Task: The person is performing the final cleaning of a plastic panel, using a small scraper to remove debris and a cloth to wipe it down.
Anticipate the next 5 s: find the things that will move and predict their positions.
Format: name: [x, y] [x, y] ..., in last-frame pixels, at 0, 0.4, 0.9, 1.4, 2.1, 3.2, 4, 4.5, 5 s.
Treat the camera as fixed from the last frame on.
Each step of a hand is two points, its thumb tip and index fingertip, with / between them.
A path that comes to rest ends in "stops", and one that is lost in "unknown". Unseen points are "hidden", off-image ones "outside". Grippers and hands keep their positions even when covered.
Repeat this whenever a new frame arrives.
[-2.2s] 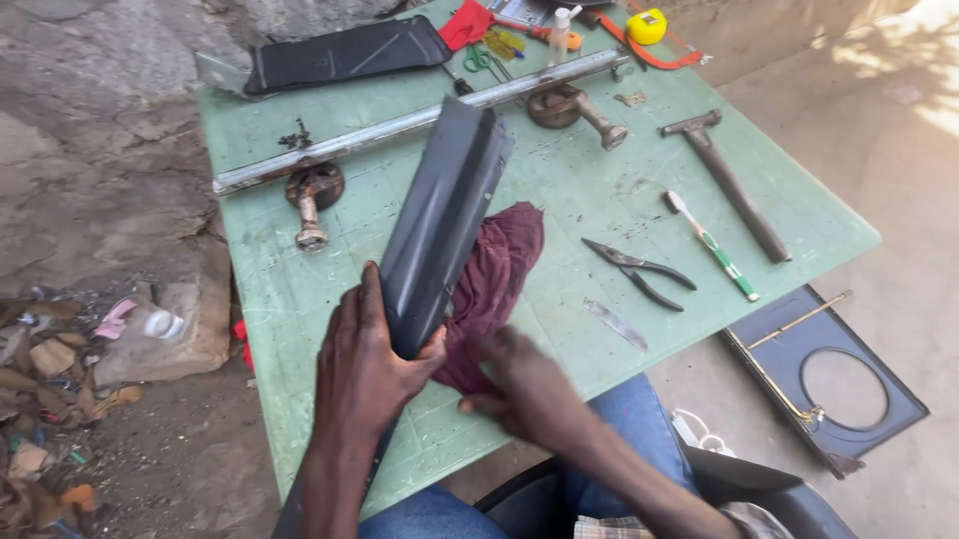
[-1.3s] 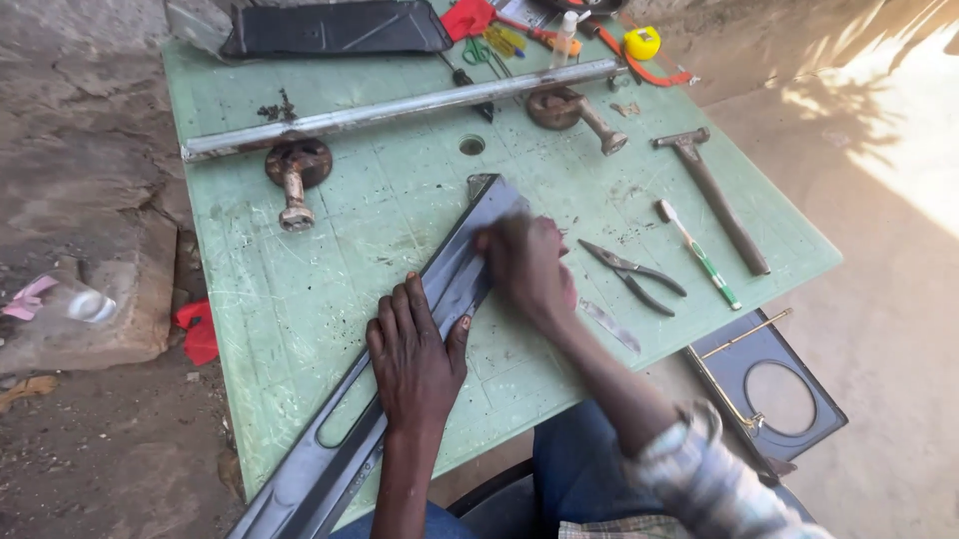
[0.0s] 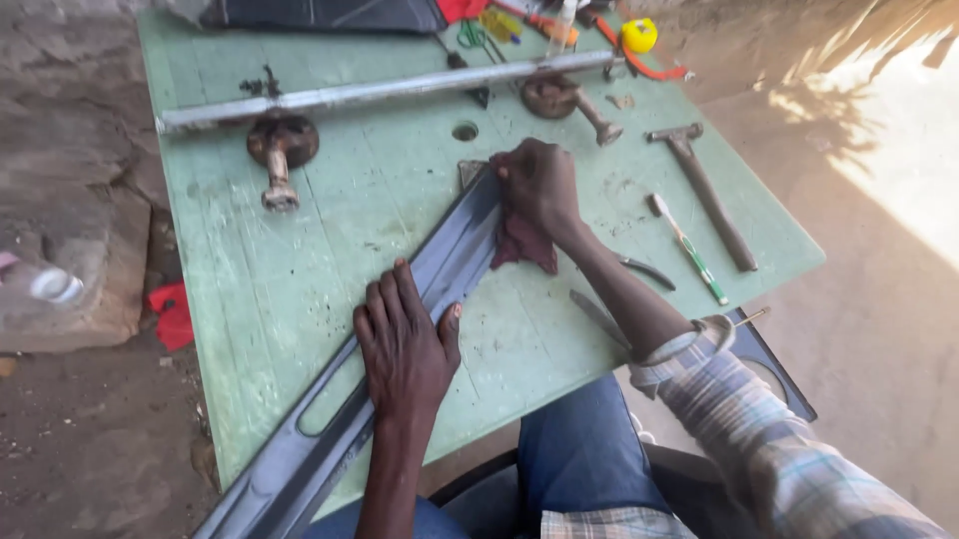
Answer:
long dark gray plastic panel: [352, 398] [348, 404] [353, 405] [414, 320] [429, 314] [426, 330] [469, 339] [466, 273] [424, 233]
maroon cloth: [524, 240] [529, 219] [527, 225] [531, 194] [594, 145] [537, 206] [574, 202] [567, 232] [482, 293]
left hand: [460, 310]/[403, 270] [456, 307]/[399, 268] [482, 316]/[408, 260] [457, 340]/[403, 247] [450, 367]/[398, 262] [433, 414]/[412, 289] [474, 350]/[416, 368] [451, 256]/[377, 306] [393, 243]/[313, 299]
right hand: [502, 171]/[506, 186] [536, 144]/[550, 151] [519, 176]/[531, 172] [532, 147]/[516, 148] [611, 101]/[586, 97] [514, 143]/[505, 173] [583, 119]/[561, 149] [615, 44]/[554, 64] [514, 176]/[475, 163]

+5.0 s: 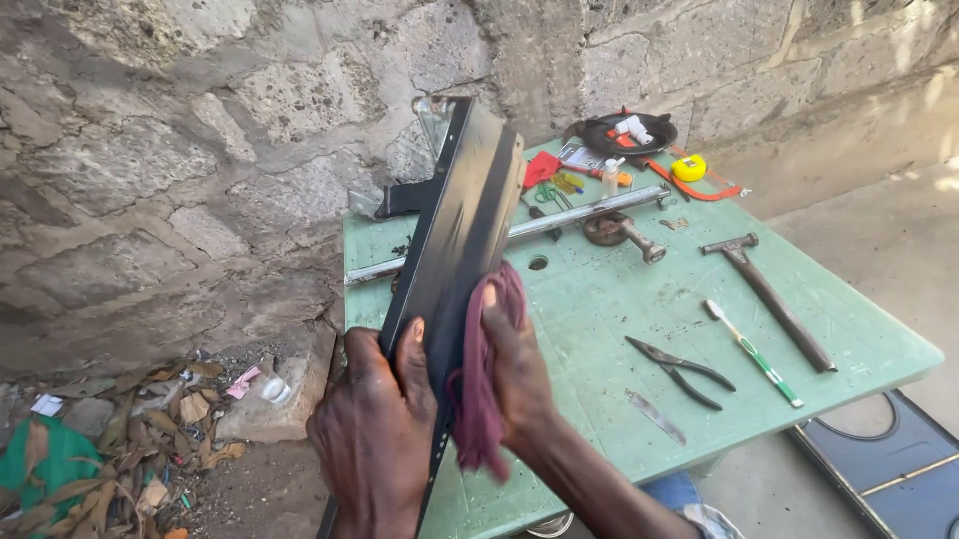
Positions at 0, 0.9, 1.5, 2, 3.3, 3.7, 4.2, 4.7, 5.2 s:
long dark gray plastic panel: [439, 329] [390, 336] [422, 396] [429, 416] [428, 393] [299, 376] [382, 394] [365, 384] [417, 402]
maroon cloth: [482, 367] [449, 302] [459, 194] [447, 217] [452, 332] [522, 486] [481, 398] [515, 399] [485, 421]
left hand: [420, 334]/[384, 363] [356, 304]/[328, 338] [362, 346]/[378, 375] [374, 333]/[378, 384] [313, 291]/[363, 310] [84, 276]/[143, 319] [256, 306]/[299, 325] [366, 403]/[376, 412] [418, 417]/[418, 412]
right hand: [497, 297]/[493, 290] [422, 252]/[440, 256] [410, 182]/[414, 183] [400, 174]/[411, 173] [398, 312]/[425, 346] [483, 472]/[495, 445] [438, 372]/[463, 398] [488, 391]/[502, 387] [463, 461]/[471, 441]

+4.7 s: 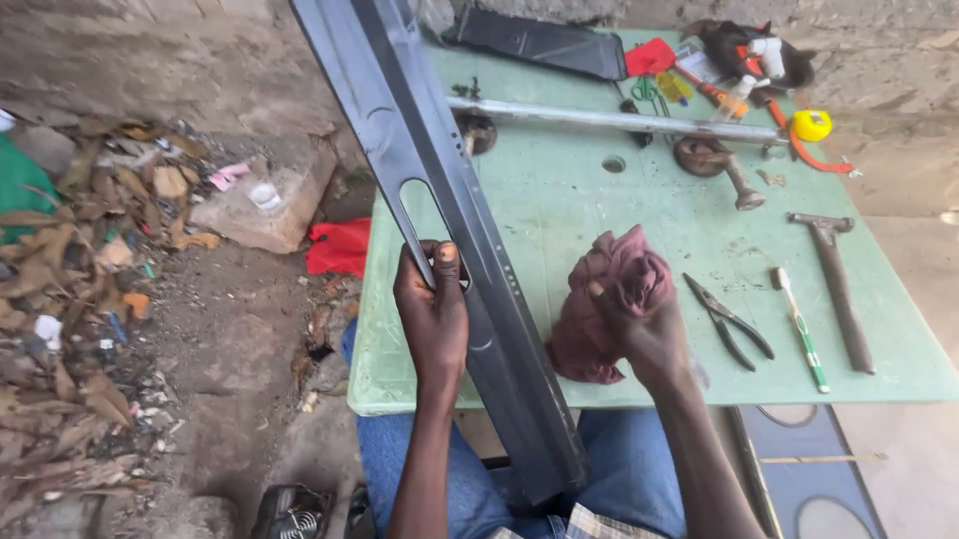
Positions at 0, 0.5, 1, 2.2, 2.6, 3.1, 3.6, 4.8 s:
long dark gray plastic panel: [450, 225] [466, 264] [467, 263] [462, 263] [462, 262] [462, 259] [467, 267] [470, 273]
maroon cloth: [607, 299] [550, 309] [548, 309] [544, 312] [538, 313] [546, 328] [523, 284] [537, 334]
left hand: [446, 246]/[450, 259] [464, 279]/[462, 274] [467, 275]/[465, 276] [465, 278]/[461, 281] [464, 280]/[463, 286] [467, 281]/[465, 290] [469, 289]/[467, 296] [463, 288]/[470, 297]
right hand: [580, 282]/[593, 283] [514, 339]/[524, 323] [508, 316]/[513, 311] [498, 316]/[512, 319] [497, 314]/[513, 319] [515, 330]/[522, 338] [495, 281]/[512, 280] [509, 338]/[516, 336]

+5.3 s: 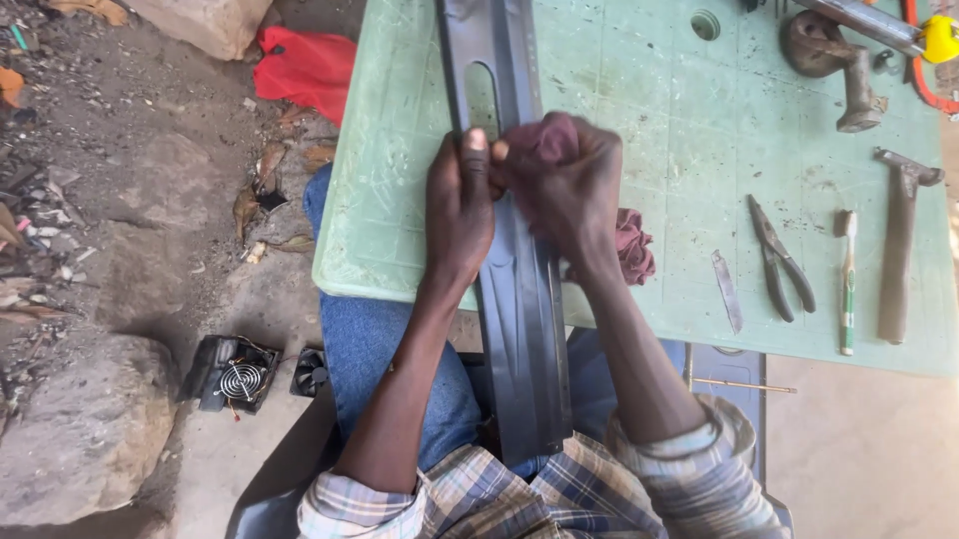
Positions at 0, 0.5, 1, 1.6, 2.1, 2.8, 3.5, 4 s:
long dark gray plastic panel: [505, 120] [506, 128] [508, 131] [503, 128] [509, 131] [517, 139] [517, 118] [524, 134]
maroon cloth: [577, 180] [579, 189] [595, 232] [565, 205] [556, 199] [561, 204] [616, 235] [617, 250]
left hand: [468, 137]/[498, 165] [487, 146]/[504, 175] [459, 135]/[501, 149] [483, 144]/[492, 159] [492, 154]/[502, 179] [492, 149]/[509, 155] [476, 131]/[503, 130] [480, 133]/[500, 151]
right hand: [492, 143]/[504, 150] [489, 121]/[524, 138] [569, 225]/[568, 236] [506, 144]/[521, 160] [508, 147]/[517, 166] [530, 189]/[528, 189] [503, 205]/[507, 215] [509, 242]/[503, 235]

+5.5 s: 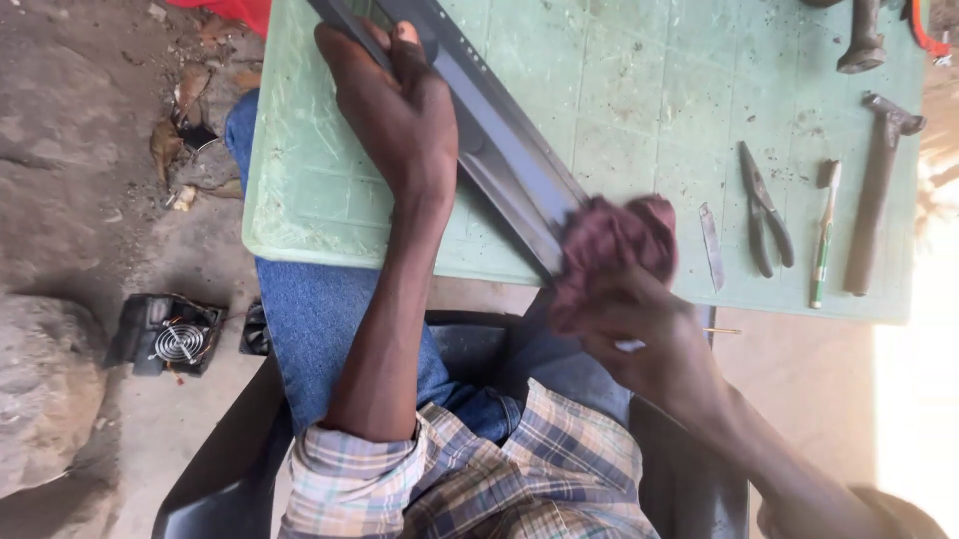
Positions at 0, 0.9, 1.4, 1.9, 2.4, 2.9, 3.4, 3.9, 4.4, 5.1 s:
long dark gray plastic panel: [412, 52] [389, 15] [402, 2] [434, 11] [424, 34] [430, 59] [453, 95] [465, 107] [460, 94] [431, 72]
maroon cloth: [614, 247] [663, 254] [706, 237] [690, 238] [690, 229] [690, 234] [687, 231] [686, 217] [676, 198] [637, 159]
left hand: [400, 27]/[383, 33] [397, 28]/[377, 36] [437, 22]/[392, 13] [438, 25]/[415, 24] [438, 33]/outside [476, 75]/[452, 19] [498, 87]/[449, 25] [465, 78]/[446, 28] [467, 90]/[460, 25] [456, 105]/[448, 31]
right hand: [570, 327]/[561, 324] [659, 323]/[644, 318] [773, 216]/[755, 204] [602, 282]/[604, 244] [601, 248]/[594, 238] [598, 280]/[588, 260] [582, 255]/[586, 247] [562, 219]/[561, 212] [527, 139]/[528, 134] [771, 269]/[759, 259]

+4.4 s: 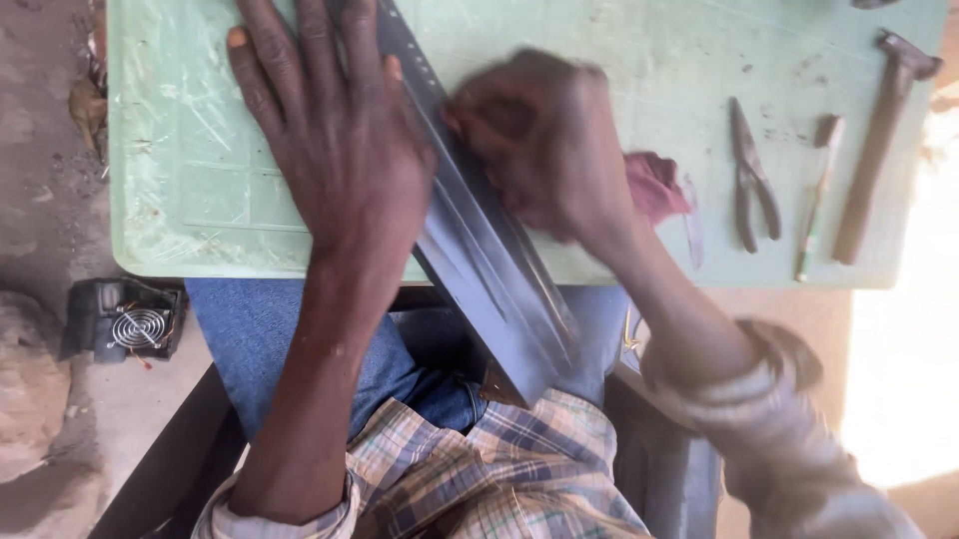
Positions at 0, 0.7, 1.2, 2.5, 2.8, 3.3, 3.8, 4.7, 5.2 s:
long dark gray plastic panel: [375, 67] [330, 41] [304, 47] [353, 90] [343, 83] [357, 89] [354, 78] [341, 70] [343, 63]
maroon cloth: [644, 187] [595, 142] stops
small flat metal scraper blade: [694, 225] [694, 225] [697, 220] [503, 265] [502, 268] [490, 241] [469, 202] [452, 177] [469, 200]
left hand: [385, 61]/outside [370, 82]/outside [348, 80]/outside [354, 68]/outside [354, 68]/outside [358, 66]/outside stops
right hand: [462, 123]/[461, 118] [751, 259]/[739, 245] [702, 237]/[709, 250] [508, 283]/[513, 268] [506, 286]/[515, 269] [495, 261]/[500, 250] [475, 220]/[478, 215] [463, 190]/[460, 192] [474, 215]/[481, 204]

